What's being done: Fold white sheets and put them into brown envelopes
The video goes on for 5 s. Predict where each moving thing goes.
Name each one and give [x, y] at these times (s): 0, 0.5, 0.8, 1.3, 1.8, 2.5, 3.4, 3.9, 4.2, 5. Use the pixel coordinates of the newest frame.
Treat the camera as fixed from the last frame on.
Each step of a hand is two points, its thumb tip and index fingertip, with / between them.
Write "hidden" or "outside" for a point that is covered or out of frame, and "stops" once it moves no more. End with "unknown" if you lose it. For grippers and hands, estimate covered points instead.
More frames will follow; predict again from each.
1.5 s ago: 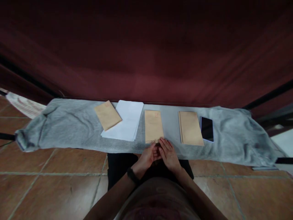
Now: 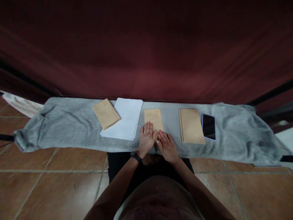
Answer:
left hand: [155, 133]/[152, 124] [155, 136]/[154, 126] [155, 136]/[154, 126] [156, 136]/[154, 126] [156, 136]/[155, 126] [154, 138]/[152, 128] [164, 137]/[164, 128] [160, 127]/[156, 118] [156, 126]/[151, 119] [159, 144]/[159, 134]
right hand: [158, 143]/[157, 134] [154, 125]/[155, 117] [156, 124]/[158, 117] [161, 128]/[160, 122] [160, 139]/[158, 132] [164, 139]/[163, 131] stops

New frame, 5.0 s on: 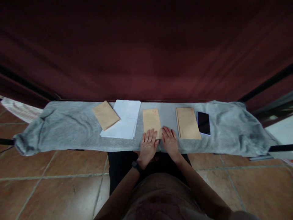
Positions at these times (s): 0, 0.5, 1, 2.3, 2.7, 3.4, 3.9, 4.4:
brown envelope: [152, 123] [152, 123] [152, 123] [165, 121] [161, 124] [182, 119] [189, 123] [188, 123]
left hand: [157, 141]/[157, 132] [152, 142]/[150, 132] [149, 140]/[147, 132] [154, 133]/[154, 131] [160, 136]/[159, 138] [158, 137]/[158, 138] [158, 139]/[158, 139] [154, 140]/[155, 141]
right hand: [164, 136]/[162, 129] [155, 144]/[154, 135] [159, 145]/[161, 134] [164, 134]/[161, 133] [162, 136]/[160, 140] [181, 135]/[183, 138] [188, 136]/[190, 139] [189, 138]/[190, 140]

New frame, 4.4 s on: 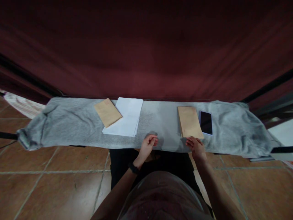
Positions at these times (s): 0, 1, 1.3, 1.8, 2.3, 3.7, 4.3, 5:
white paper sheet: [125, 116] [125, 116] [124, 117] [126, 117] [153, 128] [159, 124] stops
left hand: [156, 138]/[157, 139] [136, 136]/[130, 129] [132, 136]/[130, 131] [138, 135]/[140, 133] [163, 149]/[167, 145] [159, 135]/[157, 127] [149, 124]/[146, 118] [146, 120]/[147, 119]
right hand: [190, 137]/[191, 139] [174, 138]/[171, 135] [177, 139]/[175, 134] [171, 139]/[168, 136] [169, 137]/[168, 133] [161, 138]/[159, 130] [166, 134]/[167, 125] [166, 133]/[167, 125]

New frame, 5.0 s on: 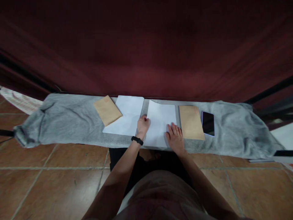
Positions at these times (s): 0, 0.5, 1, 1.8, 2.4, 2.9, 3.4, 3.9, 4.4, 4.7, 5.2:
left hand: [147, 120]/[148, 119] [145, 118]/[146, 117] [158, 129]/[158, 121] [156, 141]/[154, 130] [153, 145]/[159, 139] [152, 145]/[158, 141] [148, 144]/[154, 138] [158, 131]/[158, 123] [160, 114]/[160, 107] [159, 109]/[158, 103] [155, 111]/[152, 105]
right hand: [167, 133]/[168, 125] [158, 129]/[159, 121] [159, 129]/[158, 122] [169, 131]/[173, 123] [170, 133]/[172, 124] [169, 134]/[171, 126] [163, 136]/[164, 127] [160, 127]/[160, 120] [163, 111]/[162, 106] [163, 108]/[165, 103] [167, 112]/[171, 106]

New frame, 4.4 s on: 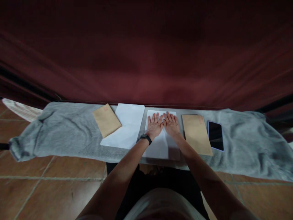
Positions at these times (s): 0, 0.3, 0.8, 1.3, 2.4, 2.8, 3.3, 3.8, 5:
left hand: [162, 124]/[162, 116] [161, 118]/[160, 111] [157, 121]/[153, 114] [156, 136]/[153, 127] [160, 158]/[162, 146] [157, 157]/[153, 145] [152, 157]/[149, 146] [159, 150]/[159, 140] [155, 133]/[151, 125]
right hand: [165, 121]/[165, 114] [165, 118]/[167, 111] [169, 122]/[173, 115] [162, 139]/[166, 129] [160, 155]/[160, 144] [167, 156]/[171, 144] [171, 156]/[175, 145] [163, 150]/[164, 139] [166, 133]/[171, 125]

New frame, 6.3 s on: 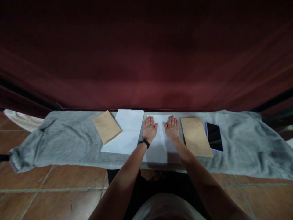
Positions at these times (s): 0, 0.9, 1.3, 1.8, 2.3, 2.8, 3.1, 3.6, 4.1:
white paper sheet: [161, 137] [161, 137] [161, 137] [161, 139] [160, 147] [161, 140] [160, 137] [161, 140] [161, 139]
left hand: [156, 124]/[152, 118] [155, 160]/[153, 150] [147, 164]/[154, 154] [144, 161]/[151, 155] [144, 164]/[147, 162] [145, 147]/[144, 141] [143, 147]/[141, 137] [144, 147]/[144, 137] [161, 148]/[161, 138]
right hand: [165, 123]/[171, 117] [169, 155]/[171, 144] [171, 160]/[173, 148] [177, 162]/[174, 151] [181, 159]/[180, 150] [177, 146]/[175, 147] [177, 145]/[176, 146] [178, 147]/[178, 140] [164, 147]/[164, 137]

